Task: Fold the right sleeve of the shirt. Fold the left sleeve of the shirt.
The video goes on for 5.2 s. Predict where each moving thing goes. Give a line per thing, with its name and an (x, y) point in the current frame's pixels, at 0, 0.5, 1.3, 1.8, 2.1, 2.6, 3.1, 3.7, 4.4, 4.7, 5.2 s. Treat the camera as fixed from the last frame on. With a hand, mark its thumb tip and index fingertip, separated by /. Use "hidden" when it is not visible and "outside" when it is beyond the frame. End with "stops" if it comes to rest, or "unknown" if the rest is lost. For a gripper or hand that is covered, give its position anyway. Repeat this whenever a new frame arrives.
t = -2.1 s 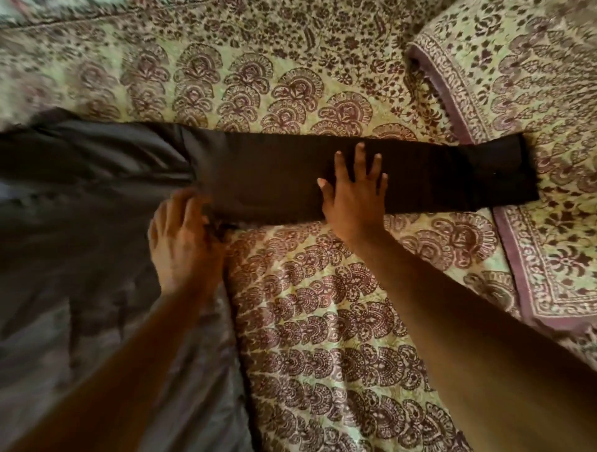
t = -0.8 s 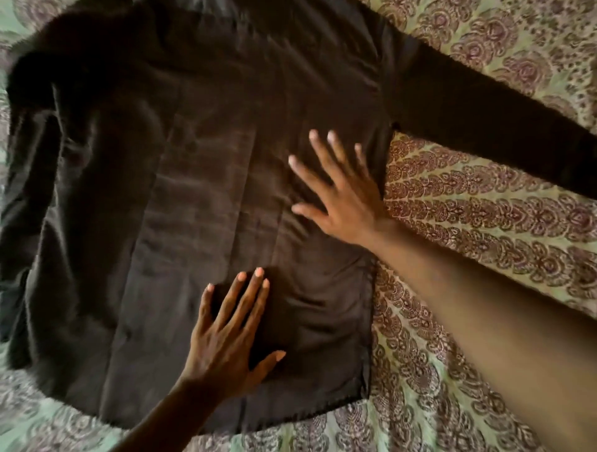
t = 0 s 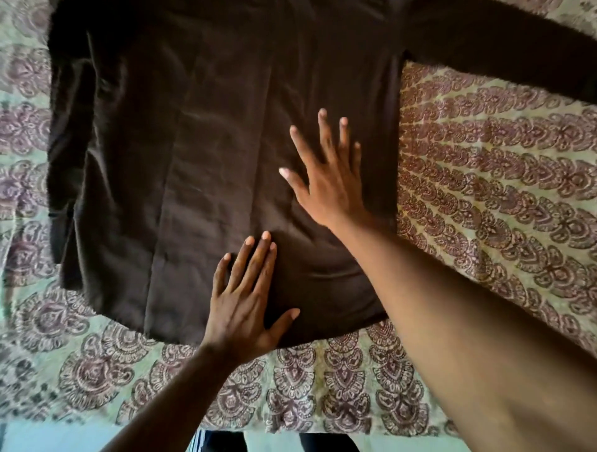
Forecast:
dark brown long-sleeved shirt: (247, 112) (247, 112) (247, 112) (247, 112) (247, 112) (247, 112) (247, 112) (247, 112) (229, 117) (230, 114) (271, 125)
left hand: (295, 305)/(269, 246) (249, 284)/(242, 218) (223, 336)/(233, 228) (211, 331)/(212, 240) (179, 326)/(180, 253) (179, 324)/(180, 250) (121, 288)/(121, 240) (44, 251)/(64, 219) outside outside (45, 107)/(43, 79)
right hand: (285, 174)/(298, 135) (314, 251)/(349, 224) (259, 269)/(296, 248) (236, 264)/(271, 232) (286, 315)/(337, 296) (322, 264)/(376, 259) (228, 299)/(277, 286) (92, 308)/(98, 272) (58, 282)/(76, 239) (71, 220)/(93, 178) (108, 148)/(136, 112)

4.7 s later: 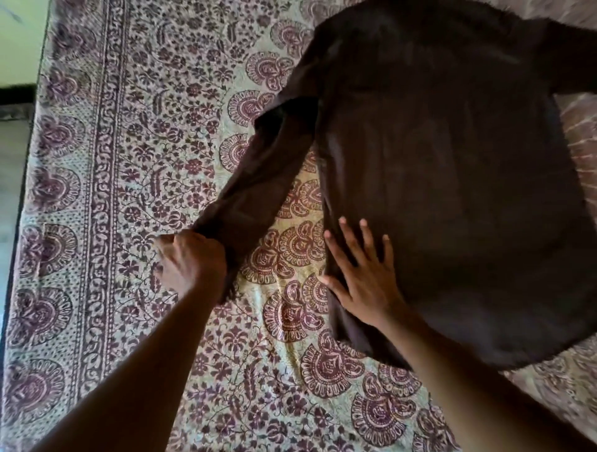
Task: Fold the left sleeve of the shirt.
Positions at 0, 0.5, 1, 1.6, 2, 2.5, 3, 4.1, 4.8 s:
dark brown long-sleeved shirt: (438, 163) (439, 161) (429, 142) (421, 139) (426, 140) (422, 144) (404, 145) (336, 100) (367, 104)
left hand: (199, 243)/(200, 245) (284, 182)/(278, 160) (227, 170)/(219, 140) (206, 177)/(210, 155) (214, 160)/(231, 175) (131, 113)/(125, 108) (135, 120)/(111, 98) (13, 96)/(2, 101) (120, 91)/(124, 69)
right hand: (325, 274)/(331, 235) (344, 208)/(352, 173) (304, 162)/(302, 164) (267, 73)/(232, 87) (270, 54)/(224, 53) (270, 114)/(273, 125) (258, 148)/(259, 145) (183, 114)/(204, 102) (168, 138)/(176, 119)

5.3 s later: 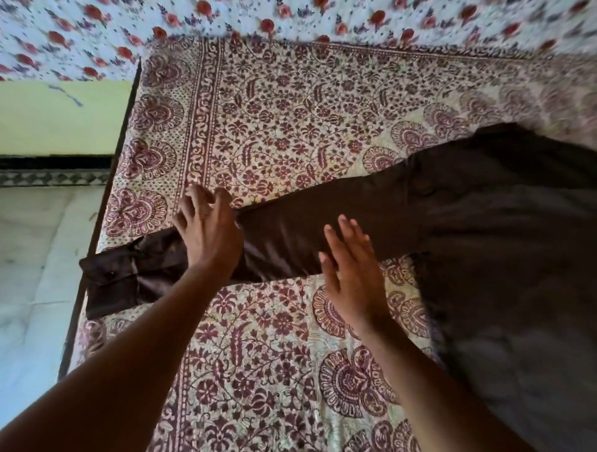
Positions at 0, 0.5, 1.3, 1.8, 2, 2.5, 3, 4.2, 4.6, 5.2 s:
dark brown long-sleeved shirt: (532, 275) (568, 325) stops
left hand: (225, 228)/(222, 200) (325, 261)/(317, 224) (445, 333)/(464, 288) (471, 449)/(461, 401) outside outside outside/(488, 447) outside outside/(484, 445) outside/(470, 439)
right hand: (325, 253)/(330, 227) (413, 262)/(420, 230) (466, 384)/(480, 340) outside/(505, 444) outside (474, 446)/(468, 392) outside outside outside (537, 387)/(549, 351)

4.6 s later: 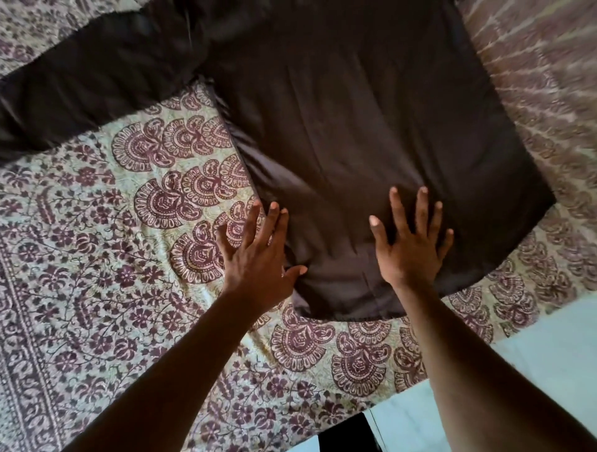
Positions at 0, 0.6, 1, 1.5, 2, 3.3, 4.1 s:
left hand: (306, 264)/(280, 206) (301, 255)/(273, 209) (280, 198)/(237, 139) (282, 205)/(240, 128) (283, 214)/(244, 132) (346, 283)/(315, 183) (360, 194)/(338, 153)
right hand: (376, 219)/(398, 192) (326, 153)/(338, 123) (270, 142)/(262, 111) (273, 142)/(268, 109) (297, 170)/(293, 139) (389, 243)/(416, 212) (406, 220)/(417, 187)

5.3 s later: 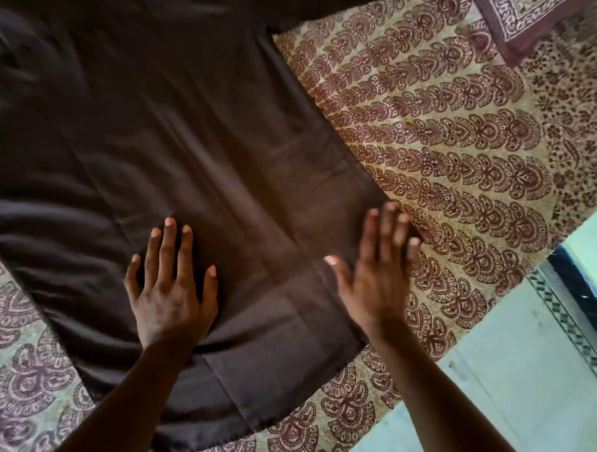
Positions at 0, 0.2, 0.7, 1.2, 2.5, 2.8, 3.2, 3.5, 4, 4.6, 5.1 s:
left hand: (205, 267)/(178, 229) (206, 267)/(178, 230) (206, 267)/(176, 230) (132, 199)/(108, 167) (135, 199)/(108, 162) (136, 199)/(105, 161) (61, 232)/outside (48, 252)/(4, 207) (125, 356)/(92, 288) (156, 440)/(111, 362) (156, 449)/(102, 370)
right hand: (333, 250)/(376, 214) (296, 273)/(308, 228) (245, 243)/(244, 202) (175, 222)/(172, 182) (170, 113)/(175, 77) (178, 95)/(199, 56) (136, 126)/(167, 94) (90, 210)/(83, 172) (182, 298)/(194, 257) (254, 366)/(278, 323) (226, 351)/(245, 311)

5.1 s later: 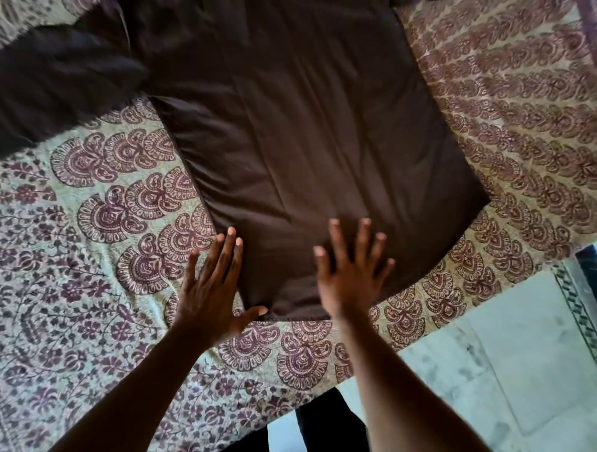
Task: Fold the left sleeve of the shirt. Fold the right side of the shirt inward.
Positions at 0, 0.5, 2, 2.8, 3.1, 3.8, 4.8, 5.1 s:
dark brown long-sleeved shirt: (303, 107) (303, 107) (303, 107) (303, 107) (303, 107) (44, 85) (259, 68) (286, 49)
left hand: (266, 305)/(233, 243) (292, 259)/(282, 218) (322, 287)/(313, 242) (12, 200)/outside outside outside (128, 75)/(115, 28) (211, 12)/outside
right hand: (321, 250)/(339, 225) (317, 270)/(320, 237) (345, 256)/(371, 219) (69, 194)/(80, 148) outside/(33, 100) outside (192, 31)/(231, 37) outside

